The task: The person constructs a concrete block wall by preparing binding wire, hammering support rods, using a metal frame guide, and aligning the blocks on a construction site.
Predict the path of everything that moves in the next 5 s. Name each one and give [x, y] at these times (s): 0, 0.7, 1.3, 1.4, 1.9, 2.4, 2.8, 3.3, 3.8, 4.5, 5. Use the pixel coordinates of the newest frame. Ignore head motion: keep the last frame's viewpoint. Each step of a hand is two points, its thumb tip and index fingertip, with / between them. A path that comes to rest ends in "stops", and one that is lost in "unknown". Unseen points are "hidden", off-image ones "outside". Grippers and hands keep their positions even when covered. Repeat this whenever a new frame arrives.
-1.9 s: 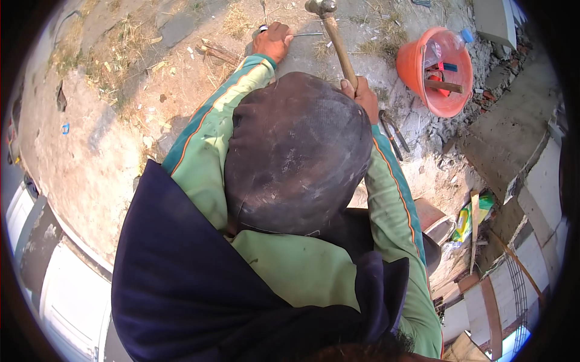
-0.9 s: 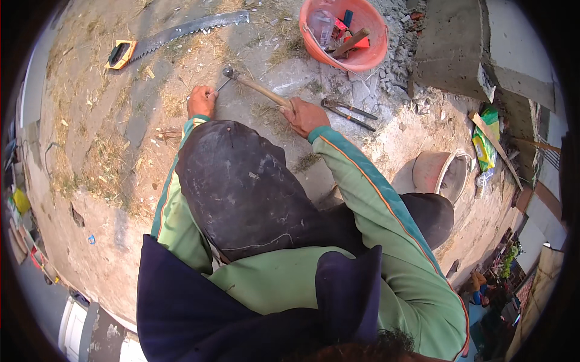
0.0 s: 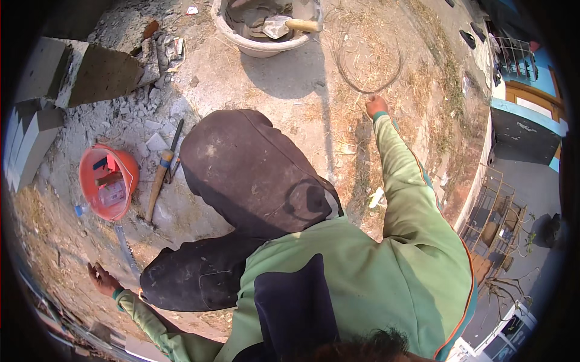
coil of binding wire: [367, 54] [360, 65] [393, 26] [354, 23] [104, 245] [87, 236] [85, 217] [91, 215] [92, 217] [76, 196] [57, 202]
single strand of binding wire: hidden hidden hidden hidden hidden hidden hidden hidden hidden [56, 301] [49, 283]
left hand: [97, 267]/[91, 266] [102, 224]/[93, 213] [144, 216]/[129, 178] [174, 257]/[159, 211] [72, 327]/[38, 275] [63, 302]/[45, 272] [72, 285]/[58, 260] [76, 279]/[56, 252] [79, 273]/[59, 250] [71, 229]/[64, 215] [58, 288]/[51, 260]
right hand: [363, 97]/[365, 92] [337, 87]/[342, 84] [494, 29]/[479, 6] unknown

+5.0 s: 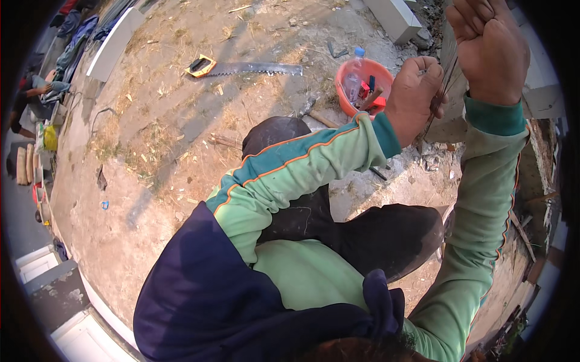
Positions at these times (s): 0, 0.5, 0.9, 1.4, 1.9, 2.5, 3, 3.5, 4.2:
coil of binding wire: [441, 92] [434, 40] outside [259, 98] [257, 81] stops
single strand of binding wire: [453, 65] [469, 50] [455, 64] [440, 80] [408, 60] [466, 108] [447, 113] hidden hidden
left hand: [443, 68]/[439, 68] [447, 69]/[443, 68] outside [300, 97]/[298, 82] [418, 15]/[421, 12] [442, 108]/[444, 108] [443, 102]/[446, 102] unknown

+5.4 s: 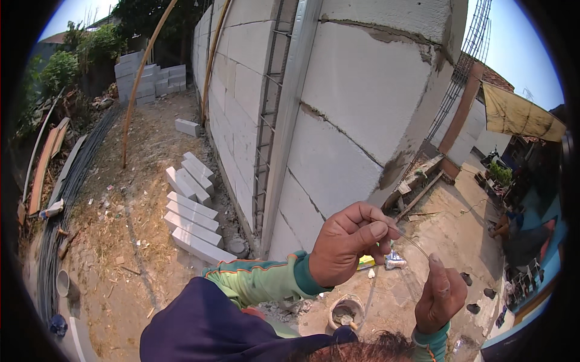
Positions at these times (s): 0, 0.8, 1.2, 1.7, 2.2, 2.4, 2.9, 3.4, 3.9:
single strand of binding wire: [413, 243] [333, 151] [340, 136] [349, 146] [328, 161] [344, 157] [369, 143] [362, 173] [390, 149]
left hand: [378, 221]/[382, 221] outside outside outside outside outside outside outside outside
right hand: [435, 272]/[437, 254] outside outside outside outside outside outside outside outside

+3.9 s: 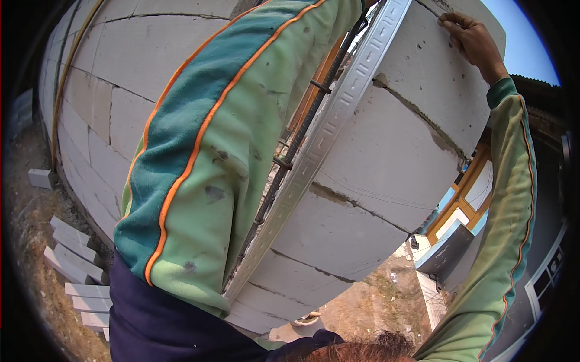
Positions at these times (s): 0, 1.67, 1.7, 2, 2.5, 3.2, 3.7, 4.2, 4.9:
single strand of binding wire: [372, 199] [450, 25] [449, 24] [452, 29] [443, 33] [410, 43] [450, 71] [465, 79] [458, 75]
right hand: [448, 19]/[442, 16] [484, 60]/[474, 40] [483, 57]/[473, 37] [480, 57]/[472, 39] [463, 51]/[454, 41] [433, 69]/[423, 61] [485, 117]/[479, 99] [485, 121]/[478, 102] [481, 117]/[474, 98]

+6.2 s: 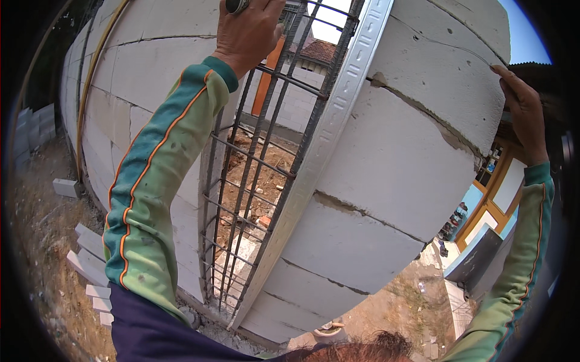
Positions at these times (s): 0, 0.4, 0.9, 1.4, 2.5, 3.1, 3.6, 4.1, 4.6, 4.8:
single strand of binding wire: [444, 43] [450, 43] [459, 50] [459, 54] [463, 55] [478, 63] [480, 68] [482, 76] [484, 85] [484, 85]
left hand: [282, 22]/outside [281, 6]/[283, 3] outside [271, 7]/outside [283, 15]/[280, 13] outside outside [303, 8]/outside outside outside
right hand: [503, 82]/[494, 67] [501, 90]/[492, 73] [496, 94]/[486, 75] [497, 93]/[487, 74] [500, 94]/[489, 75] [506, 98]/[494, 80] [504, 101]/[492, 81] [499, 102]/[490, 89] [500, 112]/[491, 96] [500, 114]/[489, 94]

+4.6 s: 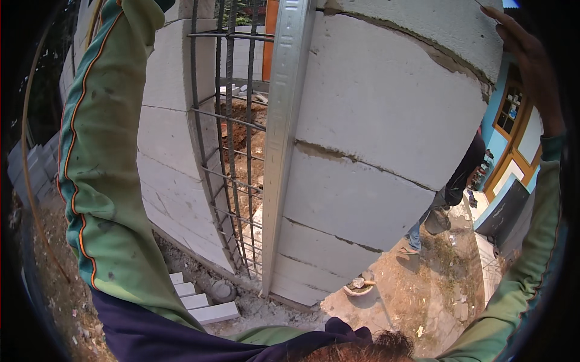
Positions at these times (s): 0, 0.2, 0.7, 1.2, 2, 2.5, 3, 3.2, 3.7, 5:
single strand of binding wire: [478, 4] [477, 4] outside [461, 9] [494, 22] hidden hidden hidden hidden hidden
left hand: outside outside outside outside outside outside [504, 60]/outside [469, 37]/outside [477, 40]/[469, 3] [470, 27]/[464, 16]
right hand: [505, 34]/[490, 16] [506, 37]/[487, 15] [508, 30]/[496, 10] [513, 63]/[499, 44] [521, 53]/[510, 31] [531, 62]/[525, 62] [529, 63]/[521, 60] [531, 59]/[522, 53] [518, 50]/[507, 41] [444, 11]/outside

